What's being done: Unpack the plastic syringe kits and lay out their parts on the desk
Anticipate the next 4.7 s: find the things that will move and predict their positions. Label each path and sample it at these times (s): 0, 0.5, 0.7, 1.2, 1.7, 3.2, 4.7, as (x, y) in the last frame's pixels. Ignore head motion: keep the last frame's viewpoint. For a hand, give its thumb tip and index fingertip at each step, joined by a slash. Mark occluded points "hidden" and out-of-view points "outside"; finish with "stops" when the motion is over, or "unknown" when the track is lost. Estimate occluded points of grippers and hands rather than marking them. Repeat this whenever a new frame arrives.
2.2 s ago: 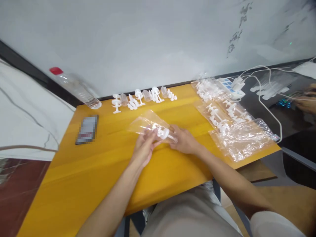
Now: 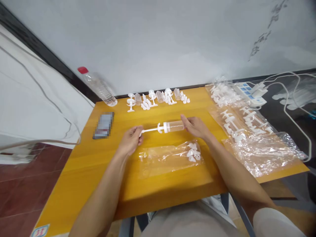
clear syringe barrel: (174, 126) (171, 124) (169, 124) (169, 122) (169, 122) (166, 124) (196, 92)
white syringe plunger: (155, 129) (160, 127) (157, 125) (158, 125) (157, 125) (153, 125) (191, 92)
left hand: (146, 127)/(141, 133) (166, 123)/(165, 125) (165, 128)/(162, 121) (165, 127)/(161, 121) (164, 127)/(160, 120) (157, 120)/(156, 120) (193, 90)/(190, 90)
right hand: (180, 116)/(186, 129) (177, 113)/(185, 124) stops

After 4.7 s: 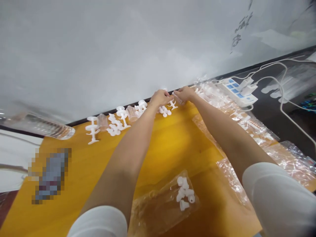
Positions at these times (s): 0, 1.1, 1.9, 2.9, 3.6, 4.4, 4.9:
clear plastic bag: (164, 205) (164, 205) (164, 194) (170, 183) (174, 183) (200, 175) hidden
bunch of small white nozzles: (185, 193) (185, 193) (183, 188) (164, 186) (143, 197) (143, 190) (144, 189)
left hand: (173, 98)/(169, 99) (145, 94)/(142, 93) outside/(147, 208) (146, 214)/(149, 193) (145, 209)/(144, 187) (147, 197)/(150, 190) (148, 197)/(150, 190)
right hand: (174, 92)/(179, 97) (178, 79)/(189, 91) (186, 185)/(190, 184) (188, 166)/(193, 167) (194, 175)/(200, 161) (238, 164)/(240, 150) unknown

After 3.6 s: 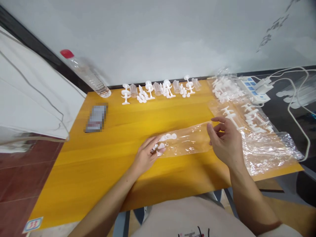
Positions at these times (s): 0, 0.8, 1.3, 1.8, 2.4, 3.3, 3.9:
clear plastic bag: (185, 141) (207, 137) hidden hidden hidden hidden hidden
left hand: (163, 149)/(163, 137) (165, 144)/(166, 142) (165, 144)/(166, 142) (167, 146)/(167, 135) (153, 151)/(152, 148) (194, 89)/(197, 82) (204, 88)/(203, 84)
right hand: (207, 125)/(211, 121) (239, 121)/(242, 116) unknown

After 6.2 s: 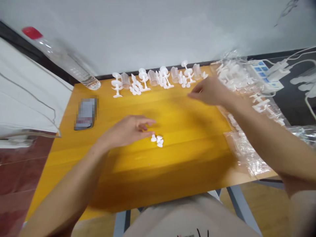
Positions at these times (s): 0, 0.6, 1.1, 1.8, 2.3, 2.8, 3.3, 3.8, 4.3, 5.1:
bunch of small white nozzles: (157, 140) (157, 140) (205, 78) (204, 82) stops
clear plastic bag: (236, 113) (236, 113) (236, 113) (236, 113) (236, 113) (236, 111) (234, 92) (181, 138) (171, 135) (179, 121)
clear syringe barrel: hidden hidden hidden hidden hidden hidden (231, 101) (186, 134) (175, 130) (159, 125)
white syringe plunger: hidden hidden hidden hidden hidden hidden (218, 91) (171, 140) (171, 135) (132, 130)
bunch of small white nozzles: hidden hidden hidden hidden hidden hidden (237, 106) (197, 128) hidden hidden
left hand: (155, 132)/(156, 124) (154, 137)/(153, 138) unknown

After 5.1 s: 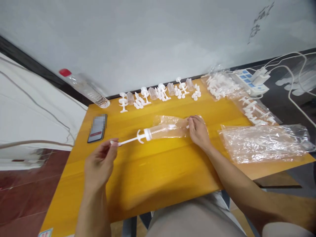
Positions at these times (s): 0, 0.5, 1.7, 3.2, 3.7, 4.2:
clear plastic bag: (177, 127) (198, 122) stops
clear syringe barrel: (159, 132) (164, 127) (159, 129) (133, 131) (112, 124) (116, 123)
white syringe plunger: (136, 138) (142, 131) (143, 132) (118, 136) (102, 137) (105, 131)
white syringe nozzle: hidden hidden hidden (145, 125) (137, 122) hidden
left hand: (116, 142)/(117, 142) (127, 132)/(130, 132) (152, 131)/(149, 130) (126, 134)/(124, 129) (101, 128)/(104, 127) (115, 127)/(107, 126)
right hand: (190, 119)/(186, 122) (170, 109)/(178, 125) (168, 114)/(178, 128) (144, 128)/(138, 127) (138, 123)/(138, 124) (121, 117)/(130, 120)

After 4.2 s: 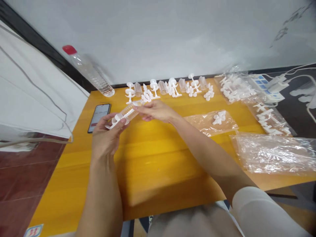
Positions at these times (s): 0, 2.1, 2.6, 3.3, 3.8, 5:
clear syringe barrel: (126, 115) (134, 115) (132, 114) (138, 113) stops
white syringe plunger: (114, 122) (126, 113) (123, 115) (123, 120) stops
white syringe nozzle: hidden (145, 109) (138, 110) (144, 109) stops
bunch of small white nozzles: (219, 118) (219, 118) (219, 118) (219, 118) (213, 115) (184, 132)
left hand: (124, 119)/(115, 116) (139, 120)/(128, 111) (135, 122)/(127, 114) (181, 132)/(179, 131) (186, 130)/(185, 130) (187, 136)/(187, 128)
right hand: (133, 109)/(140, 113) (149, 111)/(146, 109) (140, 111)/(136, 108) (222, 109)/(224, 104) (224, 111)/(223, 110) (239, 103)/(237, 99)

